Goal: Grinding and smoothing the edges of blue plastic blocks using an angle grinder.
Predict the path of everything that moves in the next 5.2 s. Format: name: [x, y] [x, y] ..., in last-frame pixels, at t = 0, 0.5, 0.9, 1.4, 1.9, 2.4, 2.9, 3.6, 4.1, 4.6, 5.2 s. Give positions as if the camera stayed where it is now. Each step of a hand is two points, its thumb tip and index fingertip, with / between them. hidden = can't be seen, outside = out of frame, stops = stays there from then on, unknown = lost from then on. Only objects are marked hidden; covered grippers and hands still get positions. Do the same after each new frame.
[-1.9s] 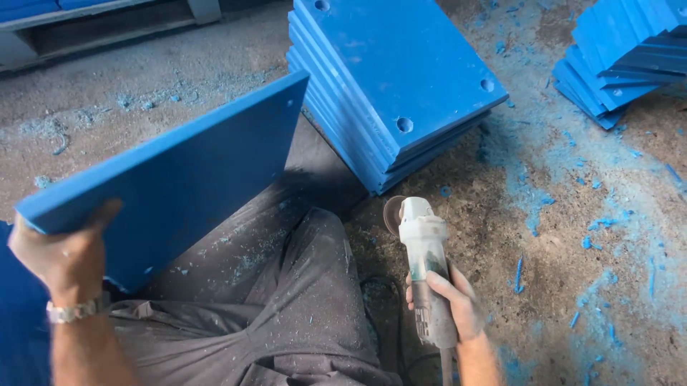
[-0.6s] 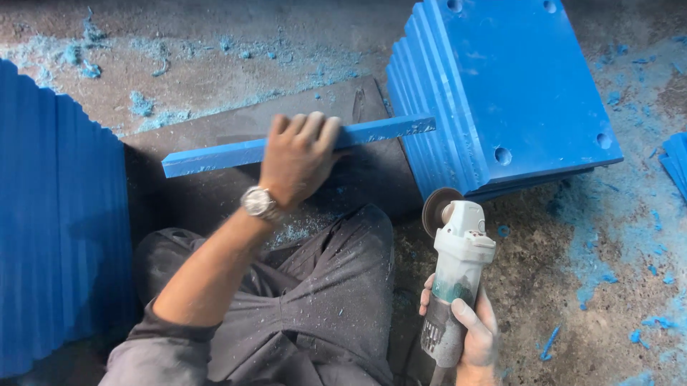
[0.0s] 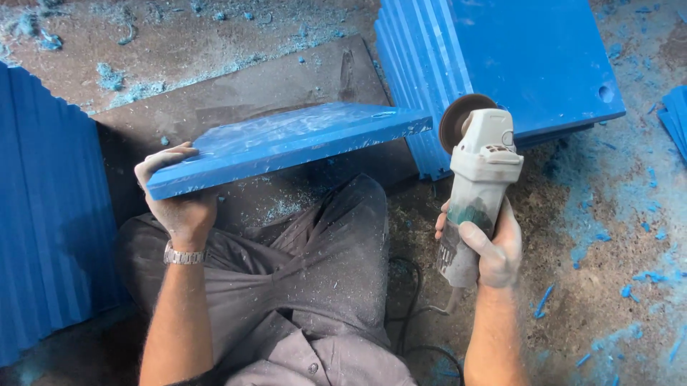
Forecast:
blue plastic block with corner holes: [292, 142] [296, 142] [293, 141] [293, 140] [290, 140] [280, 143] [264, 147] [272, 146] [265, 150] [253, 156] [265, 166]
white angle grinder: [477, 188] [464, 184] [452, 186] [421, 194] [453, 187] [341, 215] [316, 220] [258, 243] [250, 242] [303, 249] [266, 304]
left hand: [222, 170]/[177, 160] [219, 174]/[181, 164] [220, 172]/[179, 163] [222, 171]/[178, 161] [219, 169]/[175, 161] [225, 172]/[171, 156] [217, 171]/[166, 155] [211, 172]/[162, 154] [210, 176]/[162, 157] [214, 191]/[171, 171] [240, 219]/[192, 203]
right hand: [466, 225]/[467, 190] [451, 219]/[457, 179] [434, 222]/[443, 182] [410, 233]/[415, 192] [440, 222]/[448, 184] [334, 263]/[348, 206] [309, 262]/[325, 208] [250, 290]/[272, 228] [241, 289]/[259, 229] [289, 298]/[300, 247] [268, 358]/[280, 286]

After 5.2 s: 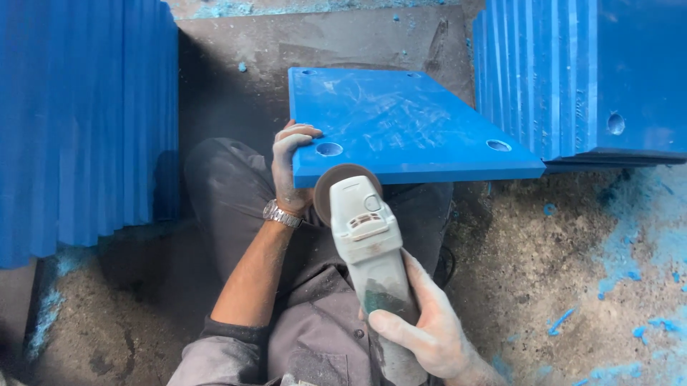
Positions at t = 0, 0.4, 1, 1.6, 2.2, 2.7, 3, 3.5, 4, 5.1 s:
blue plastic block with corner holes: [392, 123] [402, 125] [394, 124] [385, 129] [398, 135] [426, 101] [462, 28] [360, 58] [366, 62] [373, 90]
white angle grinder: [372, 263] [562, 257] [410, 265] [415, 266] [607, 277] [577, 287] [566, 278] [554, 267] [547, 238] [558, 131]
left hand: [345, 171]/[308, 140] [346, 173]/[316, 146] [335, 190]/[307, 157] [335, 189]/[305, 165] [343, 190]/[306, 168] [350, 103]/[332, 88] [403, 16]/outside [495, 39]/[504, 18] [445, 60]/[454, 24] [286, 105]/[250, 84]
right hand: [378, 315]/[382, 248] [556, 287]/[541, 255] [427, 315]/[415, 262] [427, 314]/[421, 264] [615, 290]/[589, 272] [586, 301]/[562, 280] [570, 295]/[550, 275] [560, 280]/[541, 260] [546, 261]/[534, 231] [542, 155]/[547, 131]

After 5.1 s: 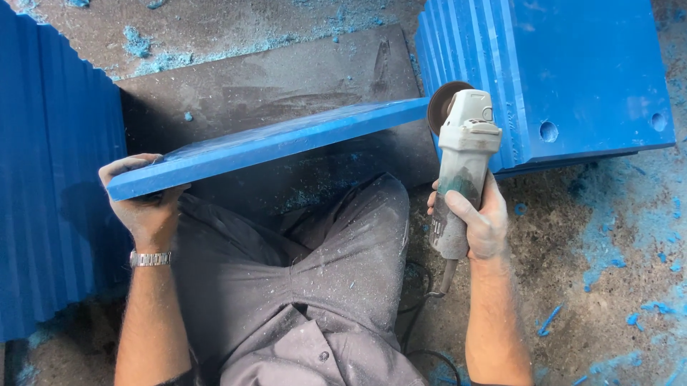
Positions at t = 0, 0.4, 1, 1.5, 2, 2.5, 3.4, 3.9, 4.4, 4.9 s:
blue plastic block with corner holes: [284, 142] [275, 142] [268, 143] [263, 143] [253, 142] [252, 148] [252, 151] [260, 144] [278, 152] [275, 157]
white angle grinder: [463, 166] [388, 189] [340, 191] [366, 189] [333, 198] [210, 231] [230, 231] [181, 270] [395, 211] [427, 219]
left hand: [192, 175]/[142, 166] [193, 176]/[138, 166] [190, 176]/[137, 167] [192, 176]/[131, 162] [187, 175]/[132, 162] [174, 175]/[128, 163] [183, 180]/[130, 167] [175, 179]/[145, 167] [191, 180]/[161, 174] [184, 187]/[162, 185]
right hand: [449, 195]/[456, 164] [382, 224]/[393, 177] [342, 234]/[363, 178] [349, 228]/[362, 187] [314, 240]/[330, 196] [212, 280]/[227, 211] [221, 282]/[236, 222] [178, 325]/[197, 248] [387, 240]/[390, 210] [426, 254]/[421, 219]

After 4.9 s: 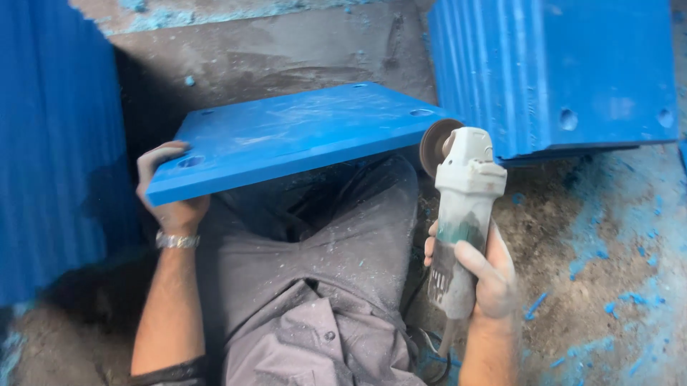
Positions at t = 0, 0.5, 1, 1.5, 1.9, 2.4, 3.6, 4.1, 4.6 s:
blue plastic block with corner holes: [301, 133] [290, 126] [292, 131] [303, 136] [307, 137] [304, 140] [312, 143] [312, 150] [298, 125]
white angle grinder: [464, 209] [262, 268] [272, 252] [407, 227] [352, 245] [338, 244] [504, 196] [493, 208] [549, 264]
left hand: [203, 157]/[180, 153] [226, 175]/[191, 151] [227, 181]/[196, 158] [222, 176]/[200, 161] [222, 178]/[201, 163] [225, 185]/[202, 167] [229, 182]/[202, 170] [225, 185]/[201, 172] [192, 147]/[149, 140]
right hand: [462, 245]/[455, 209] [272, 313]/[270, 239] [276, 290]/[282, 234] [411, 256]/[402, 223] [364, 275]/[356, 232] [348, 275]/[343, 233] [511, 208]/[492, 194] [508, 223]/[488, 203] [540, 292]/[532, 259]

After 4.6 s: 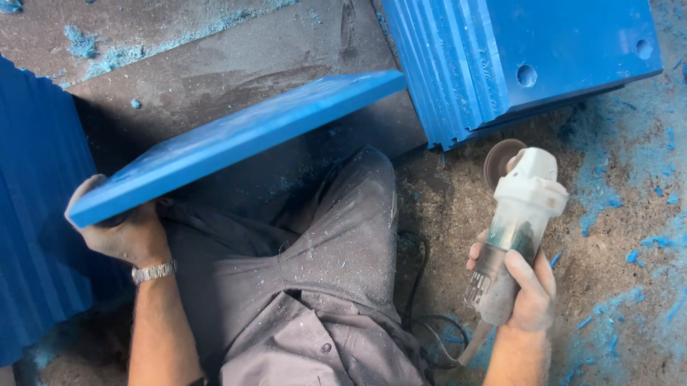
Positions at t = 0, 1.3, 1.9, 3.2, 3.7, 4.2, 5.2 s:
blue plastic block with corner holes: [247, 134] [185, 39] [226, 71] [251, 99] [240, 100] [236, 103] [235, 96]
white angle grinder: [517, 225] [433, 227] [468, 233] [441, 125] [349, 153] [325, 166] [218, 199]
left hand: [143, 179]/[97, 181] [115, 2]/outside [353, 20]/[356, 0] [178, 150]/[115, 141] [173, 147]/[110, 139] [174, 145]/[109, 136] [148, 144]/[89, 130]
right hand: [510, 256]/[502, 222] [437, 255]/[422, 224] [469, 267]/[449, 228] [422, 166]/[431, 125] [346, 204]/[357, 142] [321, 219]/[334, 151] [208, 266]/[221, 192]

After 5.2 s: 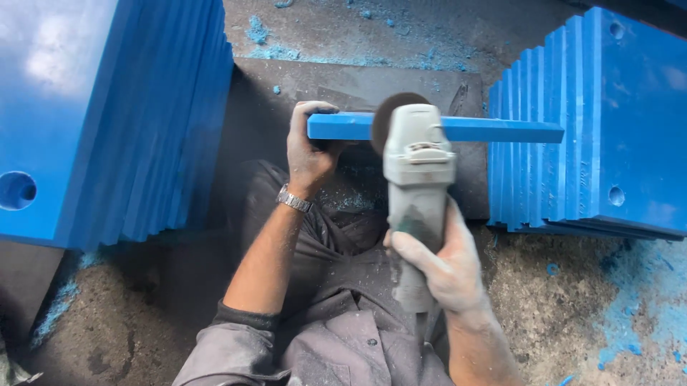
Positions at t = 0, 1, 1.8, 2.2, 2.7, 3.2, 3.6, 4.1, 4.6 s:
blue plastic block with corner holes: [445, 129] [425, 129] [424, 133] [418, 144] [409, 147] [406, 155] [400, 156] [399, 159] [404, 164]
white angle grinder: [416, 195] [388, 207] [582, 255] [395, 266] [479, 260] [570, 274] [392, 287] [412, 280] [566, 279]
left hand: [352, 133]/[328, 108] [350, 139]/[328, 111] [351, 144]/[331, 122] [350, 167]/[332, 141] [355, 175]/[333, 152] [350, 199]/[326, 165] [354, 200]/[329, 173] [349, 195]/[334, 180] [351, 193]/[336, 182]
right hand: [391, 242]/[410, 191] [378, 248]/[399, 202] [572, 277]/[560, 247] [400, 305]/[395, 258] [472, 287]/[458, 261] [577, 291]/[556, 264] [403, 320]/[391, 276] [421, 313]/[405, 282] [576, 288]/[550, 273]

